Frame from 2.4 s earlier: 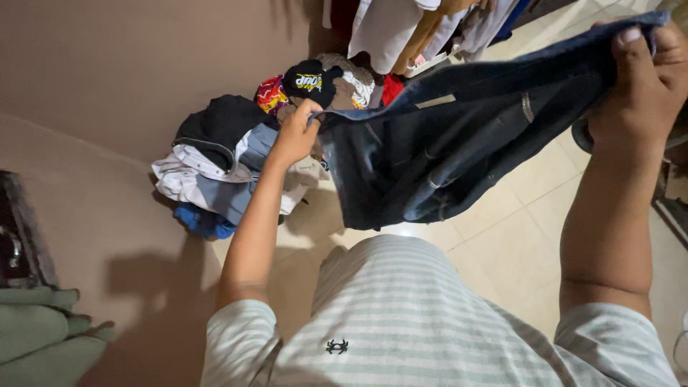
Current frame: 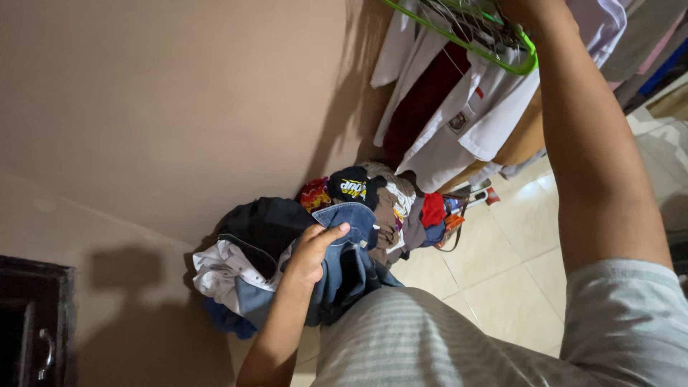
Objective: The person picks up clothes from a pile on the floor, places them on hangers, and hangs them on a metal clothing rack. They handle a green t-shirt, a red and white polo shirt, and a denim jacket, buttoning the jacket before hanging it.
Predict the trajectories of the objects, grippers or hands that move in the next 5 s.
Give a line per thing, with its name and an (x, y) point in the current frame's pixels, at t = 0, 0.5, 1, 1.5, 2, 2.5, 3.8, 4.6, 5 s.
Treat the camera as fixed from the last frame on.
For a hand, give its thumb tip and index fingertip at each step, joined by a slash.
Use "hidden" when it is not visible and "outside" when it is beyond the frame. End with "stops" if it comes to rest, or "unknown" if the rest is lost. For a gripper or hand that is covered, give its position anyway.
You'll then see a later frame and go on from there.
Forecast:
blue denim jacket: (349, 263) (347, 261) (347, 261) (344, 271) (355, 251) (376, 236) (389, 237) (452, 224) (488, 241)
black plastic hanger: hidden hidden hidden (493, 66) (528, 199) (466, 231) (484, 212) (475, 164) (524, 185)
left hand: (345, 228)/(351, 222) (341, 224)/(348, 220) (338, 224)/(344, 222) (340, 229)/(346, 230) (338, 172)/(345, 172) (388, 164)/(387, 174) (438, 183)/(433, 170) (450, 164)/(432, 161) (496, 184)/(471, 177)

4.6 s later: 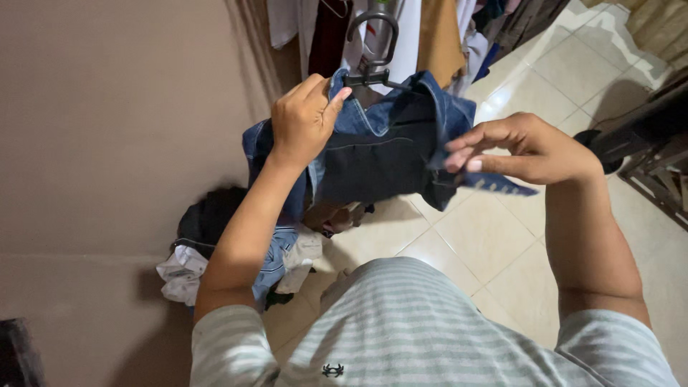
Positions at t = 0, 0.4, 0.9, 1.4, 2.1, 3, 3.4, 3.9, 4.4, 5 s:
blue denim jacket: (371, 151) (401, 154) (414, 163) (432, 169) (427, 191) (427, 224) (443, 216) (447, 225) (481, 219) (477, 210)
black plastic hanger: (374, 86) (416, 91) (440, 84) (447, 84) (479, 130) (481, 155) (490, 148) (505, 151) (514, 137) (577, 143)
left hand: (351, 92)/(335, 95) (395, 99)/(373, 99) (350, 56)/(344, 65) (400, 115)/(391, 115) (434, 131)/(434, 116) (439, 154)/(439, 140) (439, 157)/(441, 144) (444, 151)/(443, 142) (446, 157)/(452, 136) (384, 118)/(386, 117)
right hand: (477, 148)/(465, 133) (442, 94)/(443, 70) (430, 94)/(441, 89) (448, 84)/(454, 83) (492, 113)/(486, 115) (517, 187)/(522, 179) (570, 128)/(566, 135) (516, 109)/(508, 116) (521, 95)/(517, 112) (603, 95)/(594, 121)

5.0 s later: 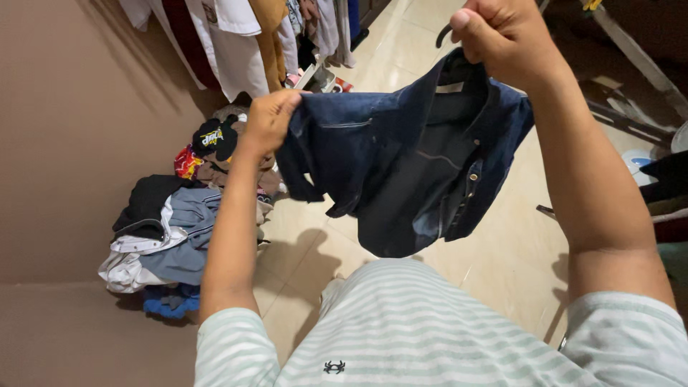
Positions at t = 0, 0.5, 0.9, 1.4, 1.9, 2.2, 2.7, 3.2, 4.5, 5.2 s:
blue denim jacket: (403, 156) (410, 160) (407, 152) (414, 141) (483, 152) (540, 200) (640, 271) outside outside outside
black plastic hanger: (457, 67) (437, 59) (444, 55) (445, 54) (587, 74) (679, 142) outside outside outside outside
left hand: (298, 98)/(302, 98) (373, 107)/(369, 87) (387, 80)/(384, 66) (387, 64)/(387, 50) (439, 87)/(441, 73) (511, 119)/(521, 106) (645, 171)/(651, 163) outside outside outside
right hand: (459, 17)/(464, 44) outside/(441, 26) outside/(452, 23) (481, 86)/(499, 84) (618, 118)/(625, 121) outside outside outside outside outside

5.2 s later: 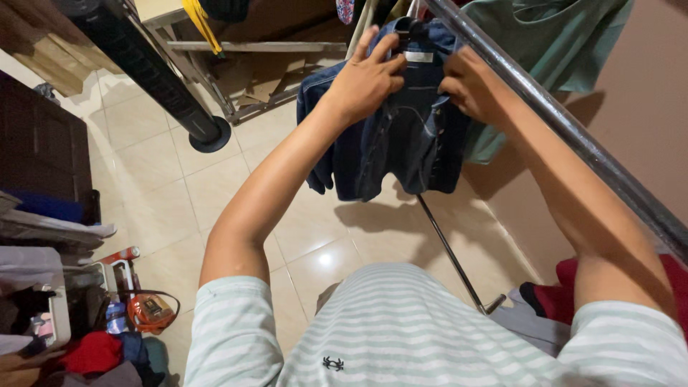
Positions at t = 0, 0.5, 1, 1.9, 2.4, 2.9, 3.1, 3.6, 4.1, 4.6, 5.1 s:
blue denim jacket: (389, 124) (392, 132) (385, 132) (388, 139) (388, 137) (384, 133) (382, 134) (385, 136) (385, 127) (386, 129) (388, 136)
left hand: (392, 86)/(392, 87) (382, 96)/(384, 93) (378, 108)/(388, 102) (384, 101)/(390, 91) (379, 102)/(386, 99) (391, 107)/(392, 100) (393, 106)/(392, 98) (392, 100)/(364, 95) (388, 112)/(390, 102) (392, 112)/(392, 103) (393, 121)/(393, 114)
right hand: (450, 95)/(446, 91) (439, 91)/(437, 89) (407, 100)/(407, 97) (410, 89)/(402, 82) (404, 101)/(401, 90) (401, 100)/(403, 103) (403, 99)/(401, 102) (404, 97)/(400, 98) (402, 102)/(399, 103) (402, 113)/(403, 104) (409, 114)/(404, 110)

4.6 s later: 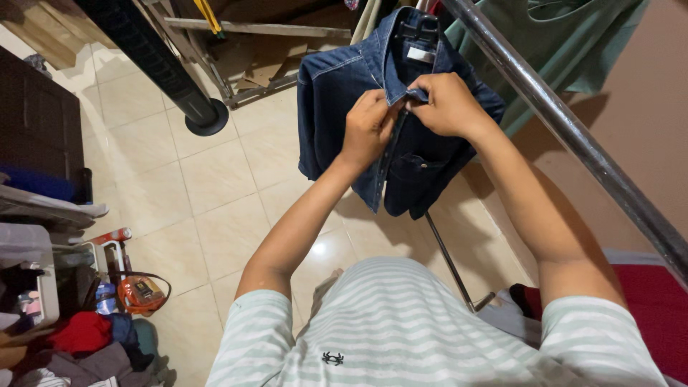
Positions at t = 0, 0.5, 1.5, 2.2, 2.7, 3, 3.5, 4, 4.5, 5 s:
left hand: (399, 106)/(401, 97) (400, 115)/(401, 108) (402, 113)/(403, 104) (406, 110)/(398, 104) (394, 111)/(395, 108) (392, 109)/(394, 107) (396, 112)/(394, 103) (393, 113)/(395, 105) (398, 112)/(398, 110) (401, 114)/(401, 116)
right hand: (409, 107)/(410, 99) (416, 109)/(411, 105) (415, 116)/(420, 113) (411, 110)/(409, 105) (404, 106)/(410, 108) (404, 108)/(407, 112) (400, 102)/(398, 98) (404, 106)/(401, 102) (405, 110)/(416, 113) (406, 109)/(415, 107)

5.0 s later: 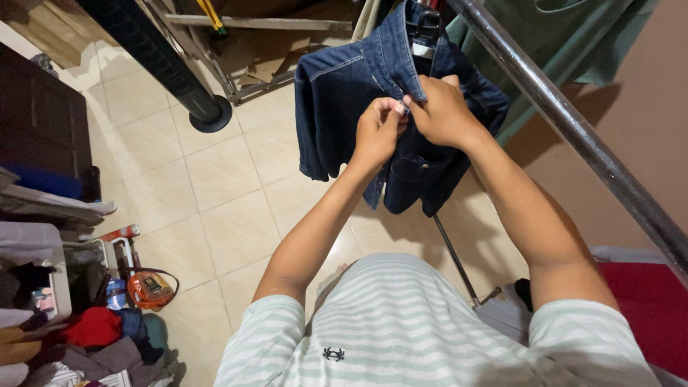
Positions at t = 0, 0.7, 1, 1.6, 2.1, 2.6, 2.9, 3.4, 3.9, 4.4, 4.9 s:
left hand: (401, 106)/(402, 107) (400, 103)/(404, 106) (398, 101)/(400, 104) (403, 102)/(404, 102) (357, 74)/(335, 43) (388, 67)/(388, 23) (394, 70)/(404, 48) (402, 76)/(398, 60) (414, 74)/(410, 57) (355, 41)/(356, 31) (344, 47)/(342, 51)
right hand: (407, 100)/(416, 98) (414, 95)/(427, 71) (410, 108)/(420, 106) (413, 101)/(419, 101) (447, 91)/(455, 86) (443, 70)/(451, 33) (444, 82)/(440, 69) (442, 66)/(457, 39) (433, 79)/(451, 58) (475, 63)/(484, 37) (489, 44)/(490, 52)

